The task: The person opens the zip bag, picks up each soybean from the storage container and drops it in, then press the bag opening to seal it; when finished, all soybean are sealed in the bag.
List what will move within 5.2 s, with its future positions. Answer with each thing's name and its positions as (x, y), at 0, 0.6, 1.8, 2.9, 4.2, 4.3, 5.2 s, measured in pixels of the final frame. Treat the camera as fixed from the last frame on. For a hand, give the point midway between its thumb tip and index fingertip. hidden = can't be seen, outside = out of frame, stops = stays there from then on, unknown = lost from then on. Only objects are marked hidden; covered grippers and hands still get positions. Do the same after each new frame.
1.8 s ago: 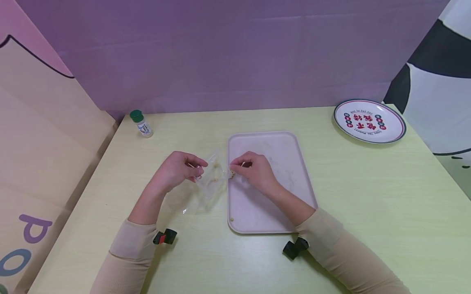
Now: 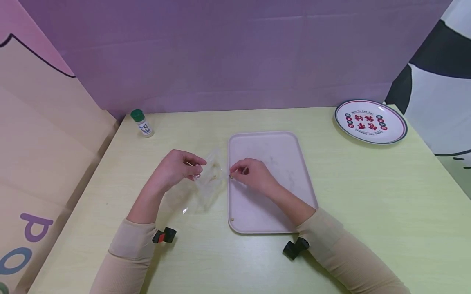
small yellow soybean: hidden hidden (234, 176) (233, 163) (226, 173) (226, 174) hidden
right hand: (241, 173) (242, 179) (244, 178) (243, 163) (237, 173) (237, 173) (242, 169)

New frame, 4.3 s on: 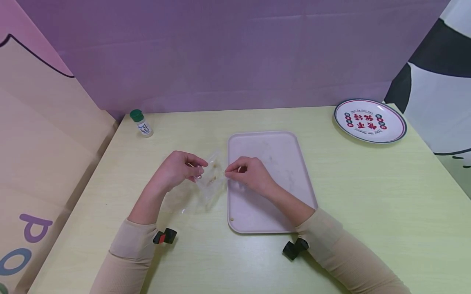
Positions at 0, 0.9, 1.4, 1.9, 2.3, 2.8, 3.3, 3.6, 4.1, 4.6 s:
small yellow soybean: hidden hidden hidden hidden hidden hidden (230, 183) (231, 180) (232, 171) (229, 166)
right hand: (236, 173) (241, 169) (242, 176) (242, 176) (244, 177) (242, 180) (240, 184) (241, 181) (242, 171) (239, 167)

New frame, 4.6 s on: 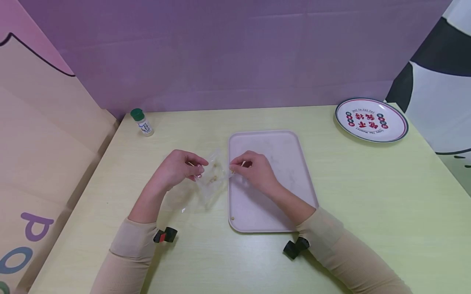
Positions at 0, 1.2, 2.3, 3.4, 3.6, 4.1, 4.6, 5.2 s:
small yellow soybean: hidden hidden hidden (234, 190) (237, 215) stops
right hand: (240, 166) (238, 169) (245, 172) (240, 183) (240, 184) (243, 173) (243, 174) (242, 177)

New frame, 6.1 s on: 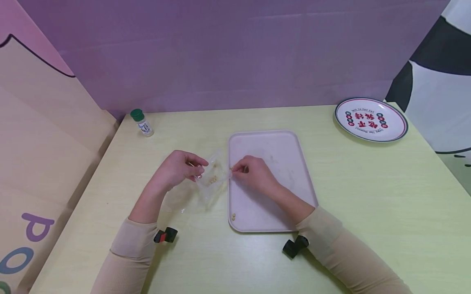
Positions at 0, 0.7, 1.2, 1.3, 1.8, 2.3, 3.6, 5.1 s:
right hand: (243, 173) (242, 167) (239, 165) (238, 166) (237, 171) (237, 170) (242, 155) (243, 166)

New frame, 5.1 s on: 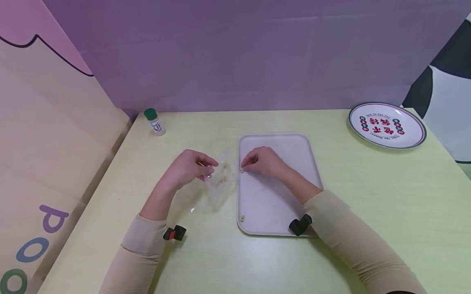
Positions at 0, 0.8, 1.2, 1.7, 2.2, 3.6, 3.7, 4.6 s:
small yellow soybean: (242, 168) (243, 168) (243, 165) (242, 162) (240, 162) (233, 171) (233, 172) hidden
right hand: (252, 167) (253, 167) (253, 164) (252, 162) (250, 162) (243, 171) (243, 171) (247, 163)

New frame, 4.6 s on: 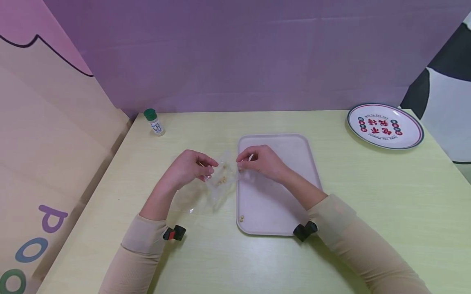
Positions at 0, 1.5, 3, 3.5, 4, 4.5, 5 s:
right hand: (247, 163) (250, 172) (252, 172) (250, 169) (249, 165) (245, 167) (242, 171)

